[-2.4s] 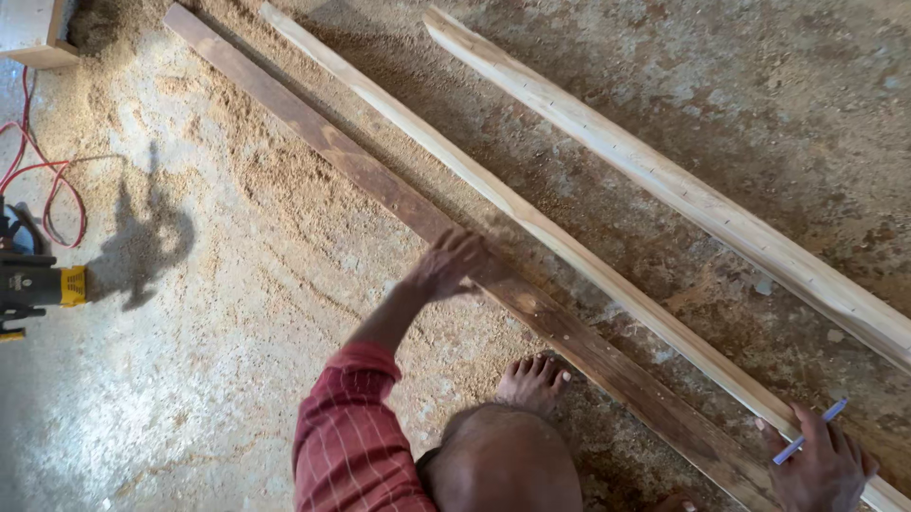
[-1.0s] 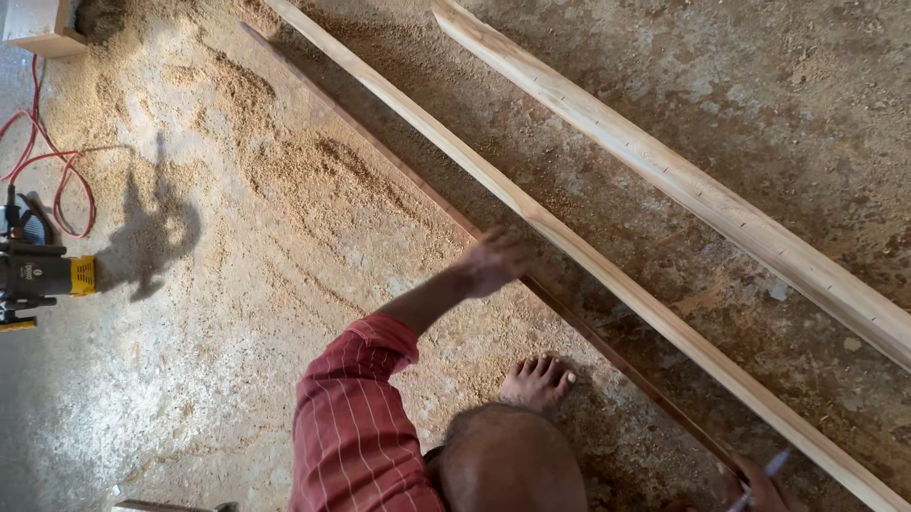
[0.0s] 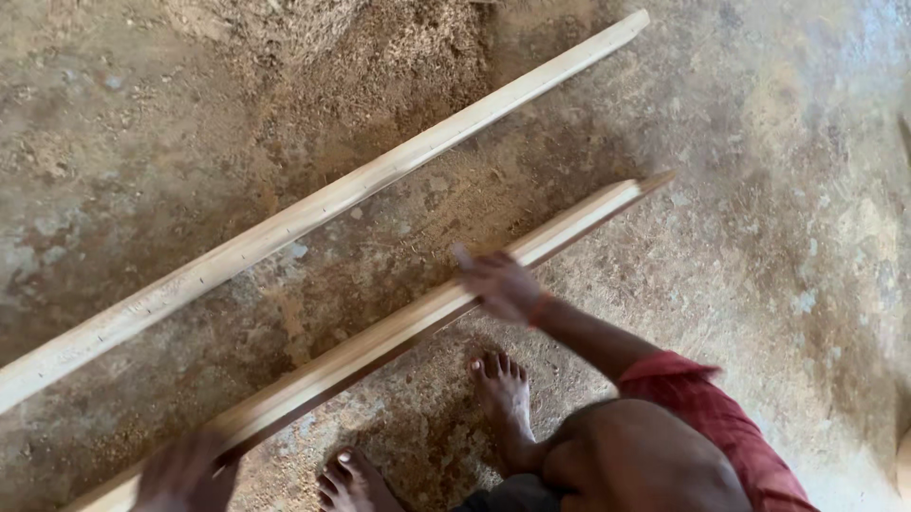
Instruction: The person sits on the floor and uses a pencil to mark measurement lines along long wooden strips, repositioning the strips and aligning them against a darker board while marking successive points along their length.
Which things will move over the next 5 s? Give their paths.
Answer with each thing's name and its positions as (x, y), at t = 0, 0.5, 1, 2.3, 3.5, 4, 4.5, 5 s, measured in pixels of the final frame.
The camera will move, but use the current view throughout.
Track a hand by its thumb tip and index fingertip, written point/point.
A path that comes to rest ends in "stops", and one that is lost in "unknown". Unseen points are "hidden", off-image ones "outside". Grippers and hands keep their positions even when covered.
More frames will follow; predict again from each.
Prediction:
dark brown wooden board: (367, 368) (424, 298) (403, 295) (428, 280) (390, 301) (384, 300) (382, 301) (397, 295)
narrow pale wooden strip: (363, 348) (411, 288) (382, 290) (404, 275) (361, 300) (353, 303) (351, 304) (366, 297)
light blue marking pen: (464, 259) (487, 232) hidden (491, 201) stops
left hand: (237, 445)/(219, 431) (382, 313)/(377, 279) (340, 330)/(319, 310) (360, 322)/(333, 282) (162, 431)/(139, 431) (144, 427)/(141, 429) (150, 425)/(130, 417) (184, 389)/(179, 376)
right hand: (466, 290)/(447, 267) (486, 272)/(472, 235) (521, 240)/(514, 211) (486, 242)/(490, 219) (492, 241)/(490, 217) (489, 239)/(489, 214) (486, 241)/(490, 214) (493, 246)/(494, 217)

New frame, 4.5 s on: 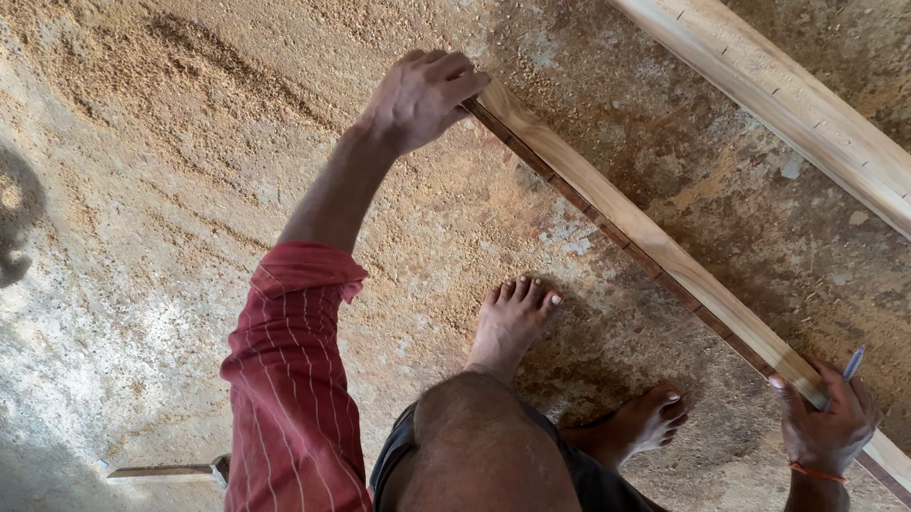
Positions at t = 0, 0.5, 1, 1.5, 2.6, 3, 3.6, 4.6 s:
dark brown wooden board: (676, 289) (684, 300) (711, 352) (658, 350) (696, 312) (693, 297) (711, 309) (664, 266)
narrow pale wooden strip: (686, 272) (695, 283) (727, 337) (674, 339) (710, 297) (705, 282) (727, 296) (553, 127)
light blue marking pen: (851, 368) (848, 371) (822, 377) (743, 355) (829, 355) (853, 365) (881, 381) (521, 69)
left hand: (477, 106)/(484, 84) (517, 119)/(531, 108) (484, 145)/(493, 127) (488, 271)/(477, 252) (654, 252)/(663, 237) (652, 225)/(664, 195) (655, 234)/(665, 216) (657, 189)/(680, 195)
right hand: (772, 373)/(807, 366) (766, 381)/(806, 373) (730, 388)/(781, 366) (676, 376)/(728, 356) (746, 365)/(796, 357) (761, 370)/(812, 362) (779, 387)/(835, 380) (515, 146)/(508, 86)

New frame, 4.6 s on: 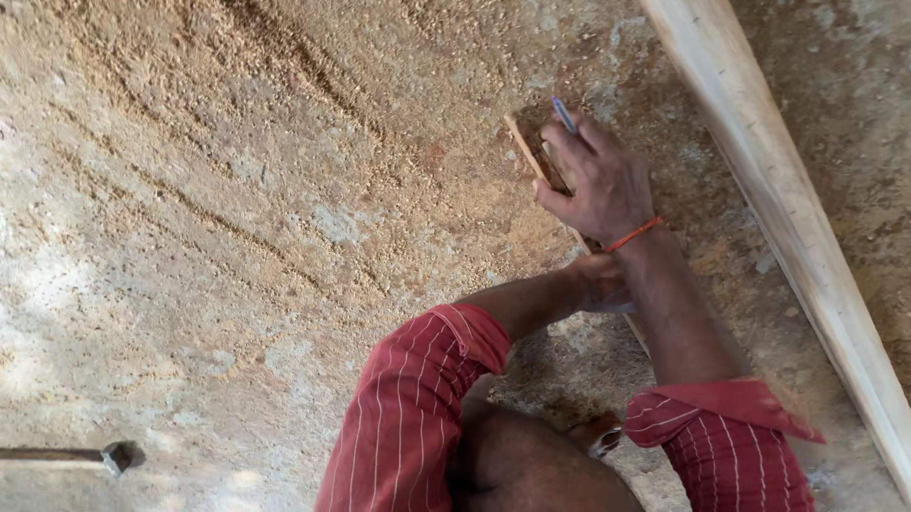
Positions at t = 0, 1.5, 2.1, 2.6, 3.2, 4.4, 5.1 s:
dark brown wooden board: (633, 324) (632, 326) (643, 341) (626, 318) (570, 225) stops
narrow pale wooden strip: (564, 168) (561, 171) (650, 321) (697, 376) (681, 350) (691, 368) (685, 361)
light blue marking pen: (565, 117) (561, 121) (689, 167) (649, 232) (614, 195) (635, 230) (622, 221)
left hand: (631, 243)/(646, 251) (652, 260)/(650, 267) (654, 243)/(672, 260) (652, 239)/(669, 256) (642, 236)/(662, 252) (640, 235)/(657, 253) (633, 242)/(658, 252)
right hand: (536, 188)/(547, 130) (533, 181)/(551, 134) (610, 194)/(659, 131) (634, 220)/(630, 198) (578, 176)/(585, 168) (606, 210)/(614, 204) (592, 206)/(597, 199)

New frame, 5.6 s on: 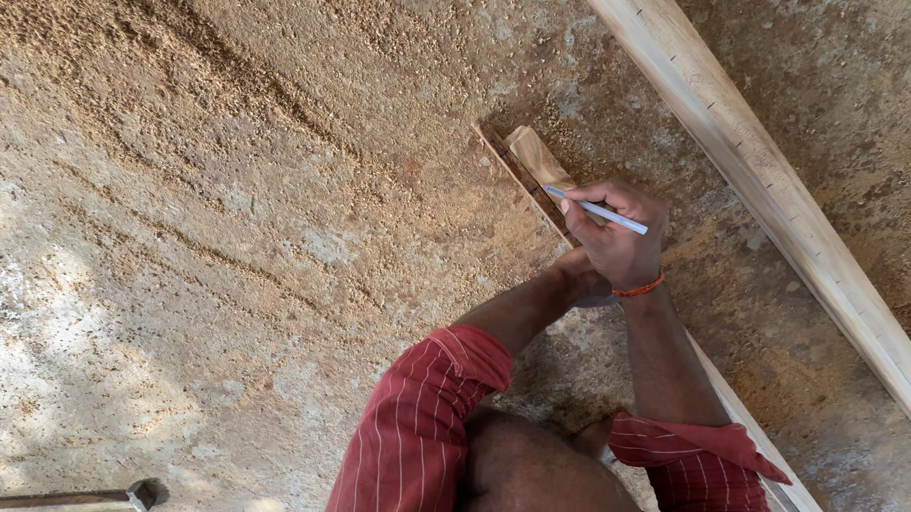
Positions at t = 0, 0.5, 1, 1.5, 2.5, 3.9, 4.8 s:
light blue marking pen: (596, 209) (595, 208) (600, 209) (601, 208) (637, 205) (624, 257) (626, 255)
right hand: (567, 200)/(571, 190) (566, 198)/(571, 188) (568, 199)/(571, 193) (571, 196)/(574, 190) (608, 192)/(614, 184) (599, 244)/(603, 242) (602, 244)/(604, 241)

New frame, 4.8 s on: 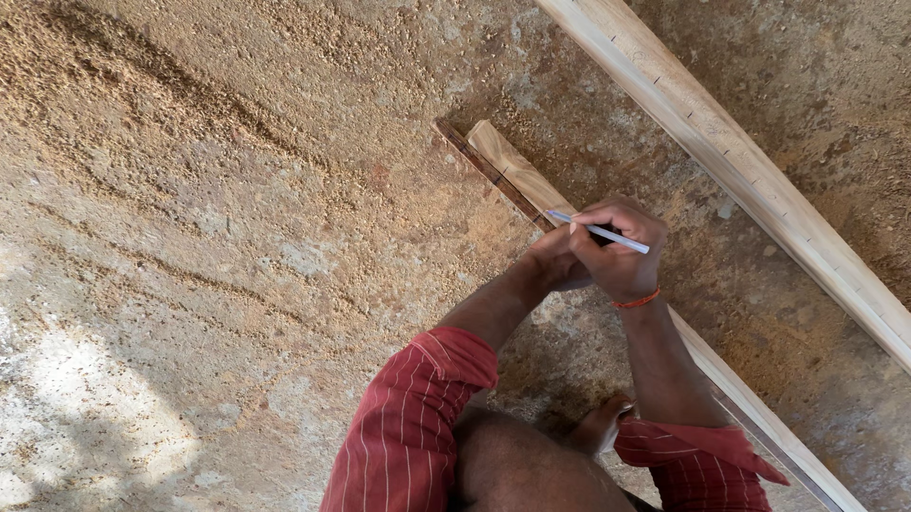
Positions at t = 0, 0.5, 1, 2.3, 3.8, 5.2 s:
dark brown wooden board: (538, 219) (539, 218) (543, 223) (599, 287) (559, 267) (558, 268)
narrow pale wooden strip: (679, 327) (679, 326) (677, 324) (691, 350) (576, 250) (575, 249)
light blue marking pen: (599, 232) (599, 229) (618, 220) (638, 279) (606, 285) (606, 283)
left hand: (600, 218)/(614, 230) (596, 221)/(611, 226) (618, 251)/(615, 246) (557, 212)/(551, 198) (534, 212)/(535, 207) (533, 215)/(533, 204)
right hand: (575, 224)/(576, 220) (575, 223)/(577, 218) (603, 208)/(601, 204) (597, 299)/(627, 265) (575, 267)/(577, 262) (581, 263)/(578, 259)

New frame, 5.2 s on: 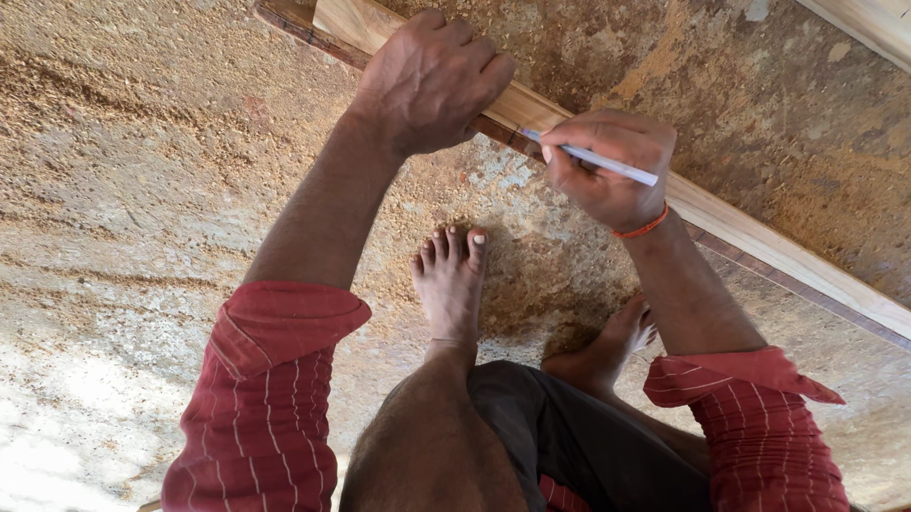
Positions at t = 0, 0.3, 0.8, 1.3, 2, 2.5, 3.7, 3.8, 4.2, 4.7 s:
dark brown wooden board: (535, 151) (537, 151) (587, 176) (616, 197) (566, 178) (566, 178) (565, 179) (565, 179) (565, 179) (578, 186)
narrow pale wooden strip: (552, 119) (555, 119) (588, 146) (625, 170) (586, 152) (582, 151) (582, 152) (582, 151) (584, 152) (585, 158)
light blue marking pen: (591, 156) (592, 155) (662, 123) (760, 241) (627, 200) (626, 199) (625, 199) (626, 197) (625, 196) (665, 189)
left hand: (488, 89)/(481, 73) (484, 90)/(481, 74) (484, 76)/(479, 71) (486, 84)/(471, 74) (459, 81)/(455, 75) (456, 78)/(452, 79) (460, 82)/(453, 76) (460, 86)/(455, 76) (465, 87)/(454, 77) (459, 82)/(454, 76)
right hand: (553, 137)/(547, 133) (550, 140)/(545, 133) (623, 114)/(612, 109) (693, 224)/(701, 216) (593, 184)/(598, 177) (591, 183)/(596, 176) (591, 182)/(595, 176) (592, 183)/(595, 175) (593, 182)/(595, 173) (624, 177)/(623, 163)

